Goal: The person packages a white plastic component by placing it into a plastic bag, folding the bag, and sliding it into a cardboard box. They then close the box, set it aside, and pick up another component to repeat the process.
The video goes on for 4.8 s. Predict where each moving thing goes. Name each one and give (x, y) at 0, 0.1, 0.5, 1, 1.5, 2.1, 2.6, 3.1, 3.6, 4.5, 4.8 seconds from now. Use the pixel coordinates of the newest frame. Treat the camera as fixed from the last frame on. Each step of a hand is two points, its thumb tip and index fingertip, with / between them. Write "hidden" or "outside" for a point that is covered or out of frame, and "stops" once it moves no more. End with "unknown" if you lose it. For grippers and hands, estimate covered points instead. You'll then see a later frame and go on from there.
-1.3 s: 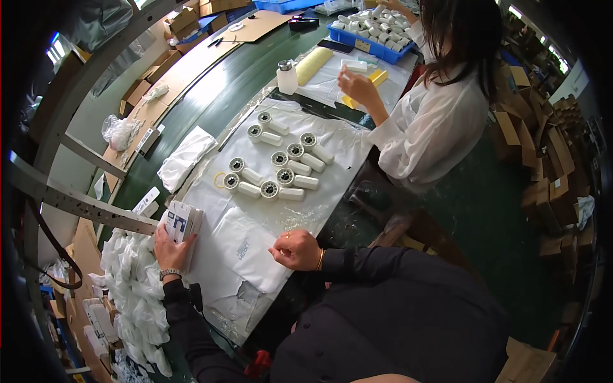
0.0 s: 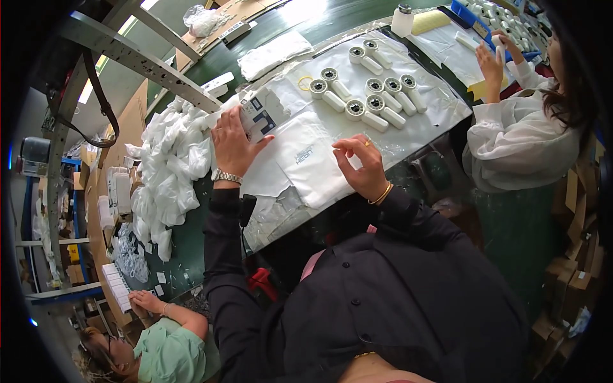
white and navy printed cardboard box: (258, 114) (253, 109) (243, 108) (248, 109) (312, 179) (331, 190) (308, 163) (298, 181) (303, 188) (298, 197) (291, 189)
left hand: (272, 133)/(236, 102) (270, 129)/(233, 101) (256, 119)/(229, 103) (268, 125)/(232, 96) (316, 199)/(295, 157) (326, 204)/(314, 170) (316, 177)/(291, 148) (296, 174)/(289, 162) (285, 186)/(290, 167) (315, 201)/(289, 174) (312, 192)/(280, 171)
right hand: (336, 151)/(338, 146) (332, 154)/(331, 148) (335, 164)/(335, 159) (334, 158)/(333, 145) (330, 172)/(316, 154) (332, 184)/(322, 171) (320, 178)/(314, 154) (308, 199)/(305, 166) (310, 190)/(300, 183) (304, 181)/(300, 171) (306, 188)/(299, 180)

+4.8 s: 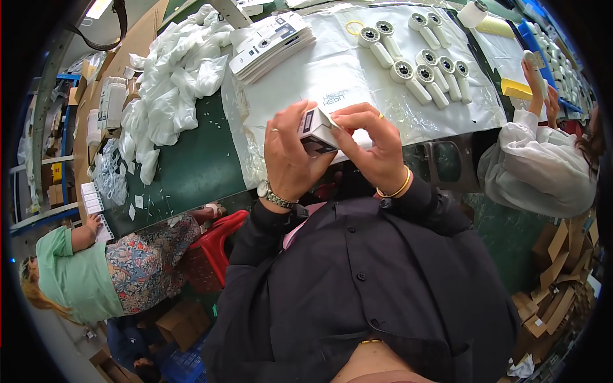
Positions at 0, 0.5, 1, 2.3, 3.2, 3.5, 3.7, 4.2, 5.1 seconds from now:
white and navy printed cardboard box: (317, 131) (313, 146) (311, 144) (221, 117) hidden hidden hidden hidden hidden
white plastic component with round head and handle: (411, 81) (411, 81) (411, 81) (411, 81) (411, 81) (411, 81) (407, 83) (404, 95) (355, 133)
left hand: (336, 141)/(311, 107) (320, 148)/(318, 112) (320, 153)/(328, 114) (218, 117)/(219, 112) (319, 145)/(318, 132) (327, 136)/(330, 120) (323, 133)/(324, 118) (334, 141)/(334, 129) (333, 129)/(331, 126)
right hand: (335, 135)/(331, 124) (331, 152)/(330, 138) (328, 152)/(331, 138) (354, 133)/(350, 115) (401, 104)/(407, 96) (394, 82)/(418, 70) (389, 90)/(414, 72) (379, 98)/(401, 84) (360, 151)/(370, 121)

